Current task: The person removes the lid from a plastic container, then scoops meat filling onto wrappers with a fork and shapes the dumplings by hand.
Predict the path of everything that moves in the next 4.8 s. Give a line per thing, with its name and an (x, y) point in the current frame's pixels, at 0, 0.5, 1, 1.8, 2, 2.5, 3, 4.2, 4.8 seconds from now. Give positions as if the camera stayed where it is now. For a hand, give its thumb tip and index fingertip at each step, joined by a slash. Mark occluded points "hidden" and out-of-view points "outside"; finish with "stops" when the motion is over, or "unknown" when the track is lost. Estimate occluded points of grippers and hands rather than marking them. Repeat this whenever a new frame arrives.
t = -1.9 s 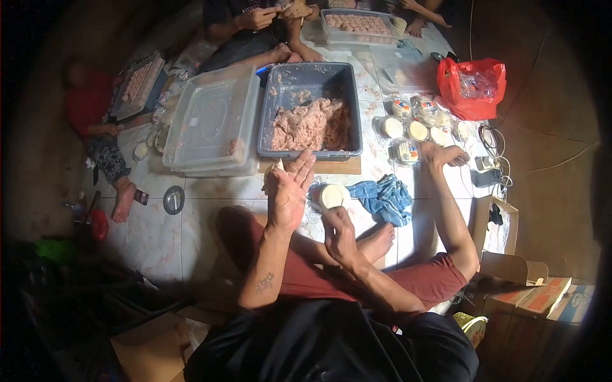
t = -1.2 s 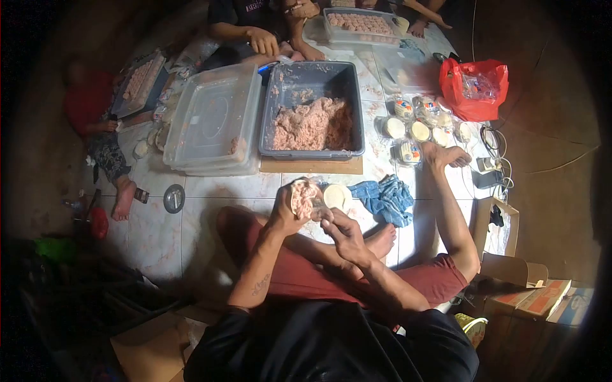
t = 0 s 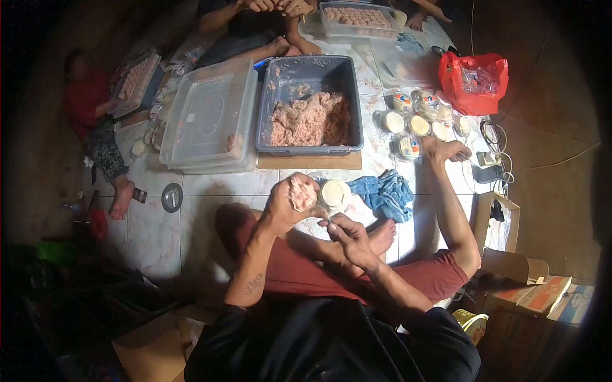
metal fork: (324, 212) (334, 214) (345, 207) (317, 195) (310, 185) (305, 165) (299, 145) (353, 191) (372, 208)
meat dumpling: (302, 194) (296, 195) (302, 198) (308, 191) (301, 185) (295, 177) (283, 173) (318, 181) (280, 196)
left hand: (327, 210)/(313, 191) (322, 216)/(312, 190) (324, 220)/(311, 187) (324, 195)/(313, 187) (313, 189)/(303, 178) (312, 186)/(301, 183) (304, 180)/(297, 172) (341, 189)/(327, 180) (292, 206)/(287, 189)
right hand: (329, 228)/(321, 223) (336, 228)/(328, 228) (356, 214)/(352, 205) (339, 200)/(338, 198) (326, 186)/(324, 183) (275, 118)/(280, 121) (307, 146)/(308, 144) (365, 203)/(366, 200) (380, 214)/(380, 215)

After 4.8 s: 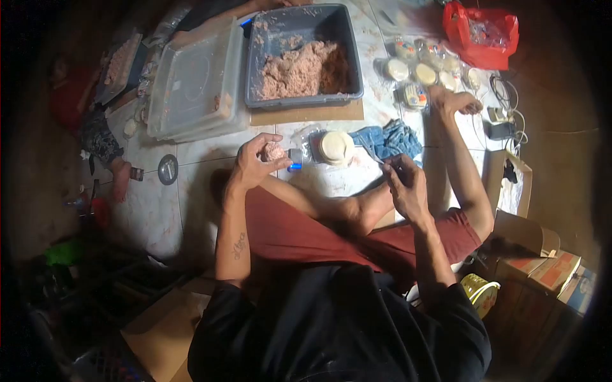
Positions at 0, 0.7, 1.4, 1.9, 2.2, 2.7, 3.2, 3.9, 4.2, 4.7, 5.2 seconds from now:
metal fork: (377, 159) (375, 160) (370, 159) (375, 161) (379, 155) (341, 89) (332, 83) (320, 75) (315, 71) (330, 121) (325, 134)
meat dumpling: (274, 152) (296, 153) (287, 145) stops
meat dumpling in a round wrapper: hidden hidden hidden hidden (340, 144) (345, 136) (319, 119) (316, 121) (321, 126) (306, 111) (311, 127)
left hand: (288, 162)/(281, 144) (302, 163)/(297, 145) (287, 148)/(267, 133) (264, 133)/(258, 133) (337, 158)/(338, 145) (343, 141)/(336, 138) (301, 100)/(316, 114) (301, 100)/(313, 116) (320, 122)/(321, 113) (253, 112)/(305, 91) (272, 113)/(314, 107)
right hand: (387, 167)/(386, 168) (385, 170)/(385, 169) (383, 170)/(382, 168) (386, 168)/(386, 167) (390, 163)/(391, 163) (369, 104)/(363, 96) (298, 72)/(298, 72) (286, 79)/(287, 80) (315, 68)/(316, 67) (340, 131)/(331, 117) (347, 142)/(338, 134)

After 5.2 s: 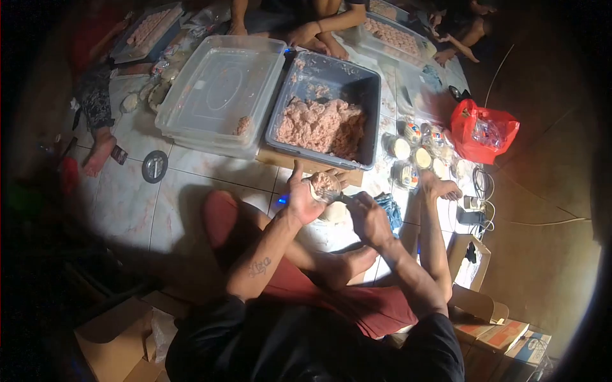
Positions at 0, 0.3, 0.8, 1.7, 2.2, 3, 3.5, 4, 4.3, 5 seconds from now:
metal fork: (338, 197) (312, 131) (299, 121) (353, 215) (354, 218) (364, 208) (356, 221) (348, 228) (355, 223) (347, 228)
meat dumpling in a round wrapper: (325, 185) (327, 191) (326, 196) (332, 199) (328, 215) (338, 226) (339, 212) (329, 201) (335, 201) (339, 215)
left hand: (294, 159)/(333, 168) (312, 165)/(331, 182) (318, 168)/(336, 186) (301, 170)/(343, 178) (310, 176)/(348, 203) (348, 229)/(357, 213) (359, 228)/(346, 207) (351, 222)/(344, 202) (358, 223)/(344, 201) (357, 224)/(349, 211)
right hand: (355, 210)/(349, 201) (329, 131)/(330, 132) (311, 120)/(312, 122) (366, 224)/(362, 217) (373, 229)/(365, 219) (355, 224)/(353, 212) (359, 230)/(356, 226) (347, 241)/(338, 236) (364, 239)/(360, 231) (346, 240)/(343, 232)

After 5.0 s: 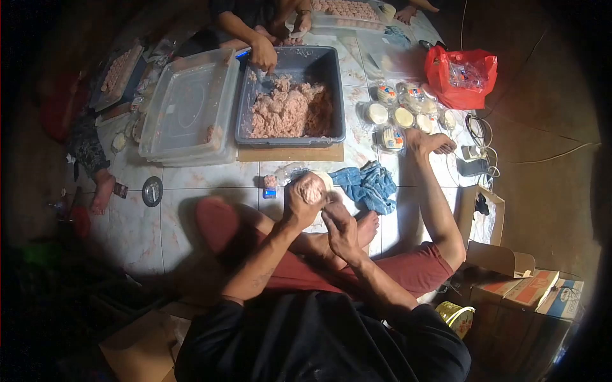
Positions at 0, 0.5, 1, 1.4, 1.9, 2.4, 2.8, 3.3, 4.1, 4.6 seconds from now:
metal fork: (325, 202) (324, 199) (317, 191) (313, 146) (304, 134) (295, 124) (278, 119) (287, 135) (308, 172) (309, 176)
meat dumpling in a round wrapper: (311, 191) (307, 182) (293, 177) (267, 174) (289, 180) (279, 171) (253, 161) (251, 155) (274, 172) (287, 176)
left hand: (332, 197)/(320, 185) (332, 196)/(316, 187) (318, 187)/(299, 179) (292, 185)/(283, 170) (304, 197)/(294, 187) (299, 184)/(292, 175) (273, 161)/(263, 164) (270, 152)/(259, 155) (297, 173)/(285, 169) (303, 183)/(294, 170)
right hand: (326, 215)/(322, 207) (329, 215)/(324, 207) (328, 199)/(322, 194) (299, 144)/(294, 134) (260, 116)/(260, 117) (282, 116)/(281, 112) (268, 111)/(270, 110) (264, 112)/(266, 112) (313, 180)/(311, 177) (322, 190)/(321, 187)

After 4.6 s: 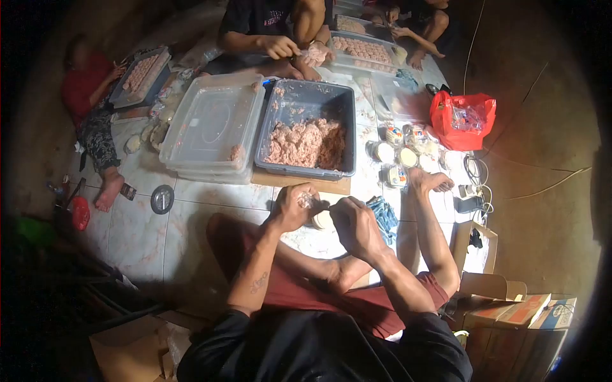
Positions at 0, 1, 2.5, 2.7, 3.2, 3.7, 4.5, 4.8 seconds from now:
metal fork: (320, 204) (322, 208) (335, 164) (312, 162) stops
meat dumpling: (282, 206) (282, 206) (282, 206) (282, 206) (281, 210) (266, 184) (241, 140) (241, 141)
meat dumpling in a round wrapper: (307, 201) (311, 200) (262, 189) (255, 185) (257, 184) (255, 184) (263, 184) (269, 175)
left hand: (321, 208)/(314, 196) (330, 211)/(318, 199) (286, 193)/(275, 191) (275, 186)/(263, 187) (271, 182)/(265, 185) (270, 181)/(263, 180) (269, 177)/(274, 182) (252, 175)/(269, 172)
right hand: (341, 214)/(341, 211) (345, 217)/(348, 217) (334, 168)/(331, 162) (292, 208)/(290, 195) (284, 218)/(276, 202) (282, 218)/(277, 212) (235, 142)/(234, 139) (253, 148)/(256, 134)

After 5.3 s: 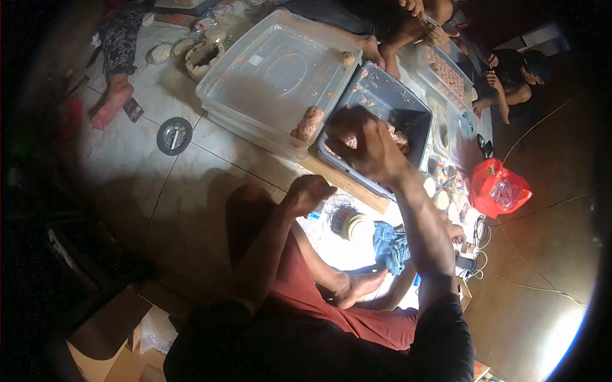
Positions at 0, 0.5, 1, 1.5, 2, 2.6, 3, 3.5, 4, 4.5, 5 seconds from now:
metal fork: (368, 169) (368, 169) (368, 169) (368, 169) (368, 169) (368, 169) (368, 169) (368, 160) (392, 145) (378, 145) hidden
meat dumpling in a round wrapper: (346, 139) (271, 121) (286, 128) stops
round dumpling wrapper: hidden hidden hidden hidden hidden hidden (366, 232) (363, 226) (368, 203) (356, 196) (358, 197)
blue cloth: (391, 247) (391, 247) (391, 247) (391, 247) (418, 244) (420, 227) (404, 238) stops
left hand: (334, 192)/(327, 193) (333, 208)/(324, 208) (334, 209)/(332, 199) (331, 214)/(335, 183) (401, 219)/(405, 217) (411, 263)/(411, 253) (361, 242)/(369, 230) (368, 235)/(362, 230) (371, 197)/(372, 200) (365, 179)/(354, 187) (366, 179)/(353, 187)
right hand: (332, 141)/(333, 128) (273, 122)/(277, 118) (403, 188)/(403, 189) (411, 268)/(414, 261) (426, 252)/(417, 255) (427, 230)/(430, 224) (415, 198)/(418, 199) (371, 163)/(372, 163) (405, 147)/(404, 136) (392, 138)/(393, 132) (395, 146)/(392, 136)

